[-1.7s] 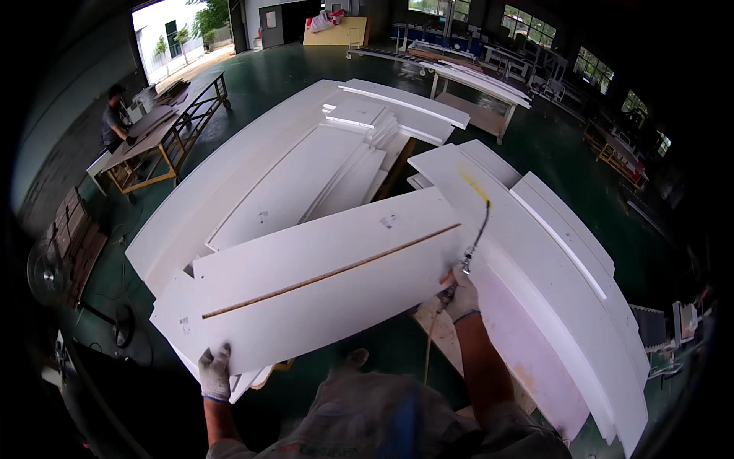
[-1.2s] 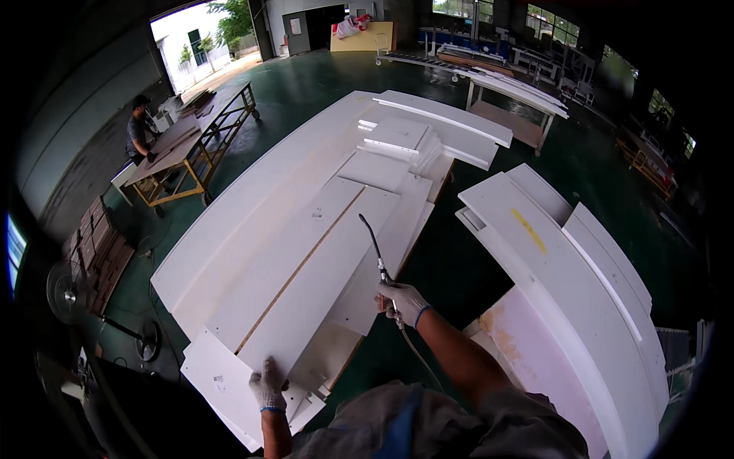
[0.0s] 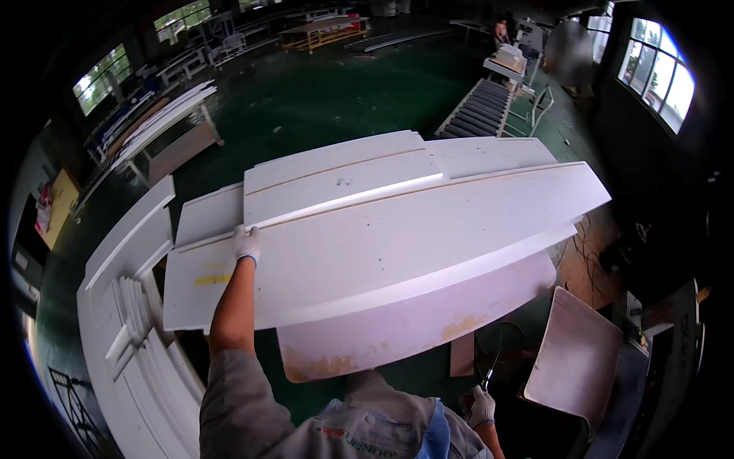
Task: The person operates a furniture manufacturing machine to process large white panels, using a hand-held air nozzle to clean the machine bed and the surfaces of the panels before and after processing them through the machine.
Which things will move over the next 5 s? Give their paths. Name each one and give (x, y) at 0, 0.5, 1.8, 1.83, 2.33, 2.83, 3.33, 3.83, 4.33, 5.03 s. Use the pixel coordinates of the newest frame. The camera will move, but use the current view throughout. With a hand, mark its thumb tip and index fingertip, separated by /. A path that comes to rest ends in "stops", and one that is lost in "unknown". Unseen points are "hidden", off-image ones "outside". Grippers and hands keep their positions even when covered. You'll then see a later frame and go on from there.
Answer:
air blow gun with hose: (486, 379) (476, 376) (567, 424) (570, 433) (598, 434) outside outside outside outside outside
white panel with one groove: (342, 180) (350, 189) (545, 380) (551, 388) (593, 402) (614, 397) (616, 398) (627, 410) (616, 399) (620, 394)
left hand: (256, 225)/(248, 227) (268, 211)/(257, 220) (474, 381)/(482, 370) (487, 385)/(494, 375) (564, 395)/(558, 395) (584, 388)/(578, 389) (588, 389)/(583, 389) unknown
right hand: (481, 387)/(476, 391) (466, 386)/(460, 394) (560, 422)/(547, 425) (564, 428)/(551, 430) (594, 431)/(583, 434) outside outside outside outside outside

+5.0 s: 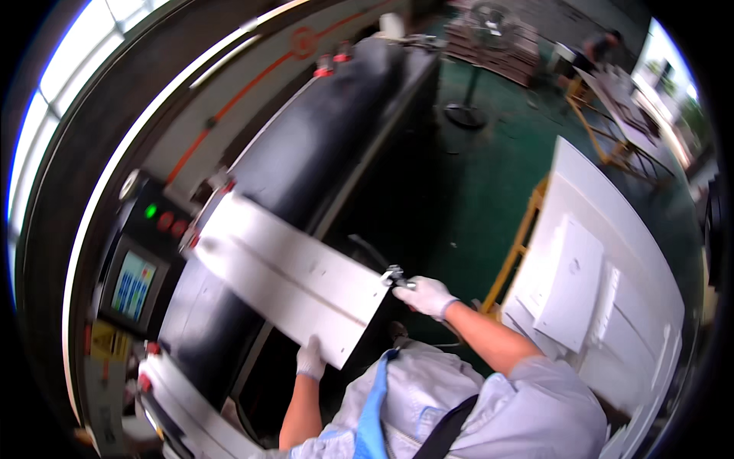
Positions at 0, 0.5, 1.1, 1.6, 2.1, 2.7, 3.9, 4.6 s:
air blow gun with hose: (392, 275) (389, 337) (580, 417) (625, 382) (599, 375) (497, 394) outside outside
white panel with one groove: (289, 278) (321, 322) (596, 355) (645, 351) (644, 324) (612, 270) stops
left hand: (314, 336)/(321, 334) (312, 367)/(322, 370) (549, 356)/(539, 351) (617, 301)/(613, 293) (600, 324)/(594, 299) (445, 406)/(453, 399) outside outside
right hand: (399, 294)/(414, 307) (386, 354)/(396, 366) (567, 423)/(555, 427) (621, 381)/(614, 380) (592, 378)/(584, 384) (508, 400)/(514, 391) outside outside

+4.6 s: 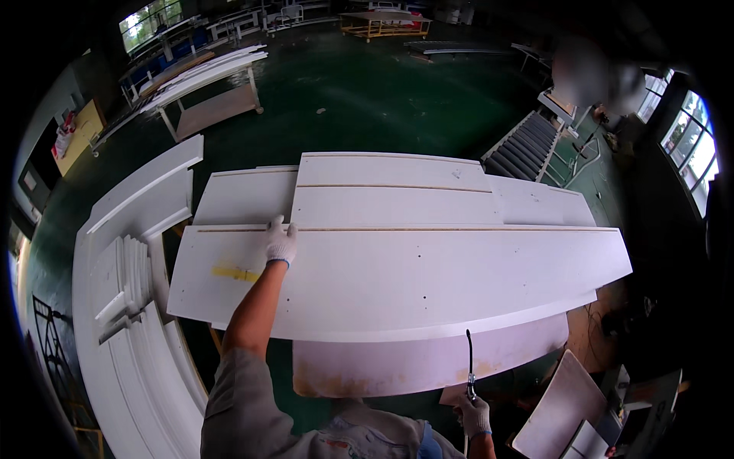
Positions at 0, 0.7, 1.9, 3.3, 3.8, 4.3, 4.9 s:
air blow gun with hose: (470, 382) (452, 374) outside hidden hidden hidden outside
white panel with two grooves: (396, 190) (411, 207) outside hidden hidden hidden hidden
left hand: (296, 227)/(285, 222) (315, 233)/(314, 239) (441, 387)/(429, 383) outside outside outside (551, 457)/outside
right hand: (466, 397)/(463, 405) (446, 382)/(436, 391) outside unknown

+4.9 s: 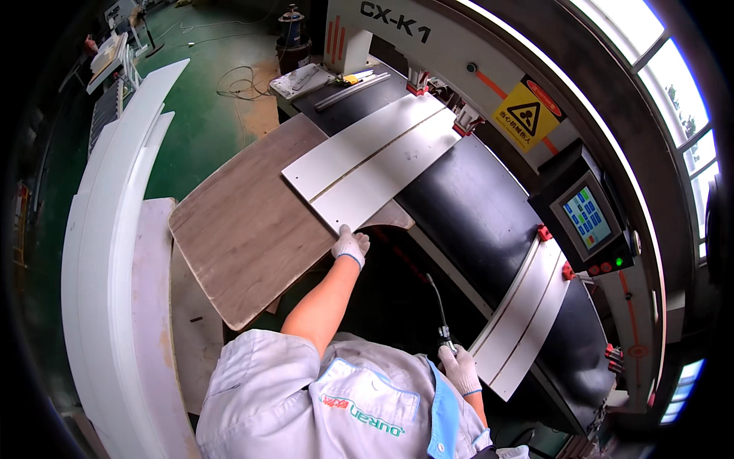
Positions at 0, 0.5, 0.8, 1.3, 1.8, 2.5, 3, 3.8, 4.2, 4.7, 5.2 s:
air blow gun with hose: (445, 333) (452, 293) (423, 244) (335, 262) (393, 291) (417, 187) (409, 162) (460, 352) (430, 374) (445, 387) (435, 386)
white panel with one groove: (373, 158) (343, 193) (273, 218) (256, 251) (371, 221) (387, 175) (375, 158) (385, 148) (380, 150) (388, 146) (406, 150)
left hand: (344, 223)/(357, 233) (264, 271)/(273, 276) (273, 289)/(281, 301) (307, 353)/(309, 353) (307, 307)/(305, 314) (327, 245)/(319, 259) (325, 220)/(318, 235) (324, 211)/(320, 225) (317, 208)/(312, 219) (330, 237)/(330, 241) (442, 182)/(438, 181)
right hand: (446, 347)/(448, 358) (452, 306)/(460, 317) (422, 258)/(438, 267) (337, 276)/(349, 294) (388, 304)/(389, 320) (411, 198)/(430, 191) (402, 175)/(423, 164) (451, 354)/(446, 363) (429, 384)/(428, 390) (441, 398)/(440, 404) (428, 386)/(422, 394)

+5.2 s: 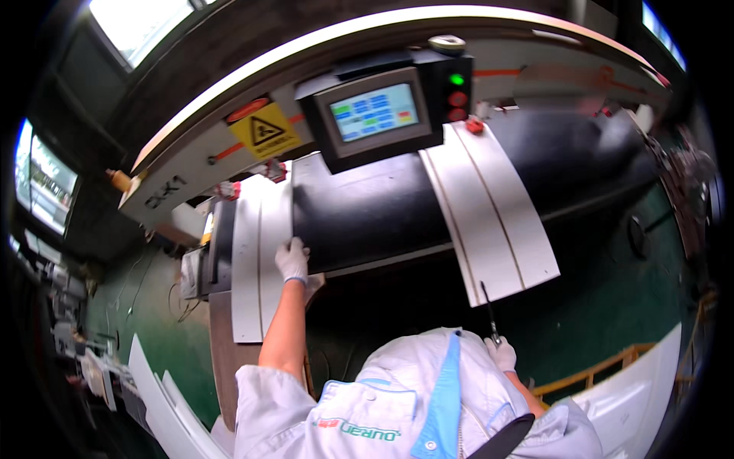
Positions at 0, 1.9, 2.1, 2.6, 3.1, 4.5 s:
air blow gun with hose: (494, 330) (482, 333) (485, 295) (545, 294) (591, 209) (514, 213)
white panel with one groove: (262, 252) (273, 262) stops
white panel with two grooves: (491, 212) (491, 212) (479, 213) (486, 221) (490, 228) (462, 216)
left hand: (295, 241)/(296, 241) (225, 181)/(214, 173) (226, 187)/(222, 183) (410, 212)/(400, 199) (407, 270)/(386, 281) (453, 285)/(448, 295)
right hand: (487, 339)/(495, 345) (476, 346)/(478, 357) (484, 305)/(473, 324) (550, 303)/(536, 320) (592, 214)/(588, 234) (513, 223)/(517, 237)

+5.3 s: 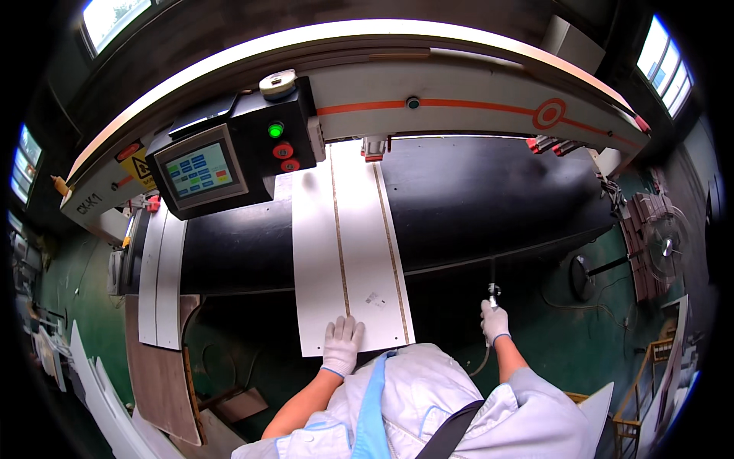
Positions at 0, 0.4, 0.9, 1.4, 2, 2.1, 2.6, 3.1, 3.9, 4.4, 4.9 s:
air blow gun with hose: (493, 293) (473, 213) (460, 166) (444, 164) (451, 163) (432, 165) (450, 164) (421, 318) (330, 370) (284, 344) (391, 192)
left hand: (360, 341)/(363, 323) (359, 338)/(363, 323) (359, 342)/(362, 328) (359, 344)/(362, 329) (362, 347)/(363, 329) (362, 349)/(362, 329) (361, 345)/(363, 328) (359, 340)/(363, 324) (287, 374)/(277, 363) (213, 360)/(219, 361) (188, 345)/(200, 340)
right hand: (488, 301)/(490, 315) (472, 223)/(473, 234) (452, 177)/(453, 186) (451, 177)/(452, 180) (446, 174)/(451, 179) (437, 176)/(442, 183) (452, 180)/(458, 186) (427, 322)/(439, 326) (334, 385)/(356, 374) (293, 359)/(302, 367) (388, 203)/(377, 215)

